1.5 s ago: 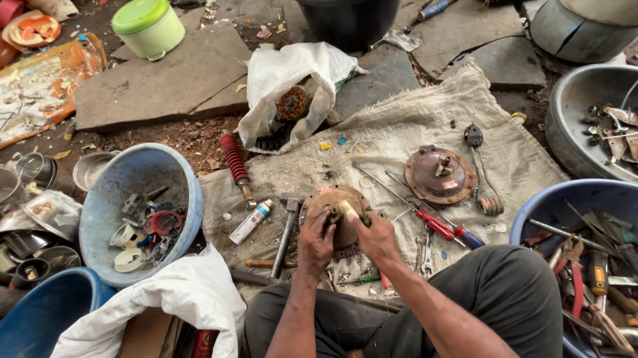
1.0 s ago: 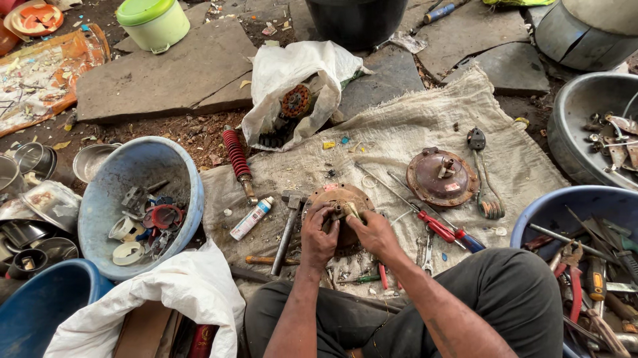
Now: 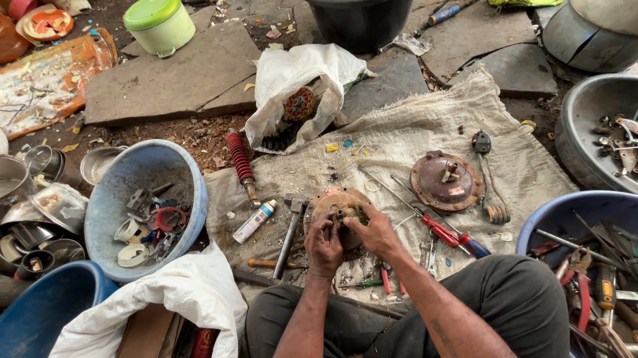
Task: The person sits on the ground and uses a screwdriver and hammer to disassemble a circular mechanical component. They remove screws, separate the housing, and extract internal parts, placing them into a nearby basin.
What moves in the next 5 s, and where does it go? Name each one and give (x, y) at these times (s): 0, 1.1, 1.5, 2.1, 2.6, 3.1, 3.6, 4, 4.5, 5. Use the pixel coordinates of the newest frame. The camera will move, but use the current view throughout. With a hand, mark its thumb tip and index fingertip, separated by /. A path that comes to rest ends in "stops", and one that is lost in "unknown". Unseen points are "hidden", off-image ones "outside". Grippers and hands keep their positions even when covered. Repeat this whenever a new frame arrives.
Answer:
red-handled pliers: (388, 273) (388, 273) (388, 273) (388, 273) (432, 257) (456, 262) (575, 217) (530, 204) (432, 252) (387, 252)
cream capacitor on metal bracket: (349, 213) (346, 230) (328, 190) (355, 201) (354, 191) (354, 192) (352, 186) (350, 184) (357, 190) (365, 198)
left hand: (337, 226)/(332, 220) (332, 221)/(332, 216) (324, 217)/(316, 201) (340, 202)/(338, 208) (337, 196)/(336, 202) (338, 199)/(333, 206) (335, 191)/(336, 197) (334, 192)/(334, 194) (345, 193)/(343, 193) (352, 196)/(351, 196)
right hand: (346, 221)/(349, 207) (346, 232)/(353, 229) (364, 169)/(360, 167) (416, 254)/(415, 255) (397, 282)/(394, 275) (405, 248)/(409, 249) (440, 239)/(419, 196) (429, 252)/(396, 215) (387, 271)/(377, 258) (368, 275)/(357, 269)

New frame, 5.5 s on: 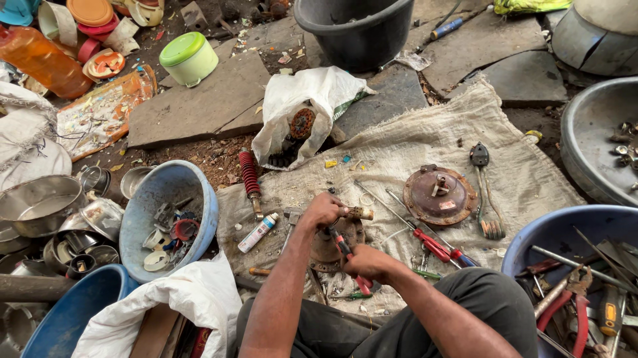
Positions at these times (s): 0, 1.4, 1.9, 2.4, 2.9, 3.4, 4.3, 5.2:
round brown motor cover plate: (333, 242) (327, 234) (327, 234) (327, 234) (327, 234) (327, 234) (331, 237) (316, 263)
red-handled pliers: (345, 251) (344, 228) (357, 248) (383, 244) stops
cream capacitor on metal bracket: (359, 213) (341, 177) (309, 235) (329, 293) (319, 273) hidden hidden hidden
left hand: (348, 212)/(347, 209) (325, 179)/(331, 186) (286, 250)/(297, 252) (307, 300)/(315, 302) (340, 302)/(338, 292) (327, 310)/(321, 294) (292, 233)/(297, 230) (271, 229)/(285, 202)
right hand: (350, 270)/(353, 270) (354, 252)/(358, 253) (367, 254)/(376, 254) (327, 292)/(324, 273) (317, 279)/(319, 262) outside (345, 214)/(347, 218) (338, 211)/(330, 196)

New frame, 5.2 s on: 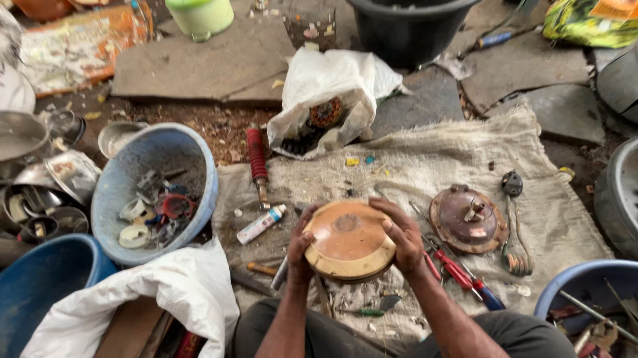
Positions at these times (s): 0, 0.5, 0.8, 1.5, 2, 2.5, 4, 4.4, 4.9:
tan fan motor housing with copper stator and green ring: (349, 239) (344, 247) (341, 256) (336, 257) (342, 256) (386, 226) (444, 243) stops
round brown motor cover plate: (350, 276) hidden hidden hidden hidden (355, 269) (361, 258) (347, 268) (394, 287)
left hand: (313, 235)/(324, 203) (317, 244)/(319, 212) (314, 241)/(313, 219) (302, 233)/(312, 218) (301, 238)/(315, 224) (341, 163)/(328, 160) (324, 230)/(310, 234) (322, 251)/(310, 257) (368, 251)/(357, 239)
right hand: (387, 224)/(375, 204) (372, 244)/(368, 208) (362, 234)/(368, 213) (364, 236)/(369, 214) (366, 234)/(370, 214) (416, 207)/(407, 212) (411, 217)/(410, 216) (373, 258)/(377, 254) (421, 266)/(427, 253)

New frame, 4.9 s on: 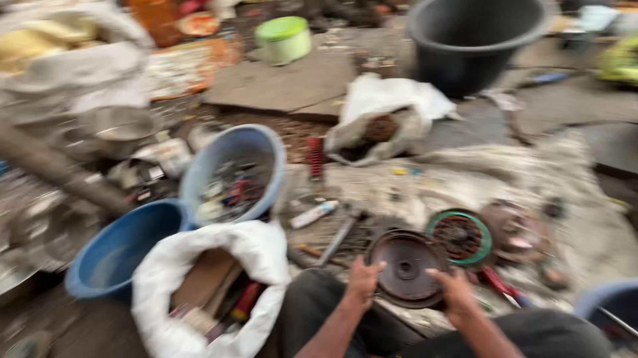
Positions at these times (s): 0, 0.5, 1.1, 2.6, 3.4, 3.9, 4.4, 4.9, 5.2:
tan fan motor housing with copper stator and green ring: (459, 237) (459, 237) (459, 237) (421, 255) (368, 263) (367, 245) (368, 241) (367, 245) (366, 250)
round brown motor cover plate: (407, 268) (561, 254) (621, 230) stops
left hand: (381, 258)/(370, 250) (341, 257)/(348, 265) (356, 260)/(358, 262) (417, 241)/(408, 243) (334, 254)/(340, 256) (346, 244)/(337, 234) (345, 242)/(340, 233) (340, 244)/(336, 236) (339, 248)/(339, 243)
right hand: (429, 270)/(434, 262) (590, 285)/(591, 284) (472, 251)/(475, 252) (431, 252)/(433, 257) (382, 263)/(387, 275) (376, 249)/(396, 247) (378, 246)/(399, 238) (378, 251)/(402, 242) (379, 252)/(399, 243)

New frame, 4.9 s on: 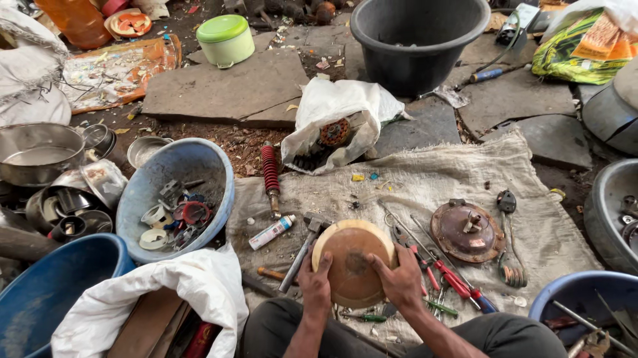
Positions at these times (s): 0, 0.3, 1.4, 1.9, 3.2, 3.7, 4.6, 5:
tan fan motor housing with copper stator and green ring: (355, 263) (354, 266) (339, 264) (342, 263) (364, 259) (361, 253) (350, 252) (351, 258)
left hand: (327, 253)/(324, 242) (328, 254)/(328, 247) (312, 248)/(316, 235) (313, 247)/(317, 234) (355, 242)/(339, 229) (344, 237)/(330, 244) (304, 243)/(318, 241) (308, 241)/(314, 246)
right hand: (368, 258)/(394, 244) (370, 257)/(392, 245) (346, 293)/(353, 276) (352, 299)/(351, 273) (385, 239)/(396, 238) (384, 239)/(392, 249) (359, 276)/(379, 251) (362, 277)/(377, 257)

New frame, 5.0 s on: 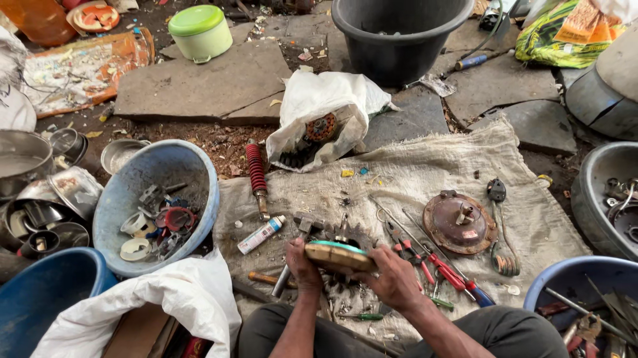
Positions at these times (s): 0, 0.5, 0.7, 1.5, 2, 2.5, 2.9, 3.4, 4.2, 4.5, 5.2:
tan fan motor housing with copper stator and green ring: (341, 257) (336, 279) (333, 285) (364, 243) (357, 235) (347, 247) (350, 248) (350, 248) (344, 248) stops
left hand: (296, 241)/(302, 246) (324, 245)/(324, 237) (337, 250)/(335, 239) (358, 256)/(345, 233) (344, 242)/(334, 227) (315, 232)/(322, 232) (323, 235)/(321, 240) (350, 223)/(350, 246) (332, 227)/(347, 217) (292, 223)/(304, 224) (288, 233)/(295, 234)
right hand: (353, 276)/(368, 255) (357, 272)/(359, 266) (352, 304)/(360, 291) (354, 260)/(369, 248) (354, 256)/(367, 251) (366, 249)/(362, 242) (402, 230)/(407, 220) (418, 226)/(425, 225) (428, 249)/(432, 245) (427, 270)/(429, 268) (433, 262)/(442, 261)

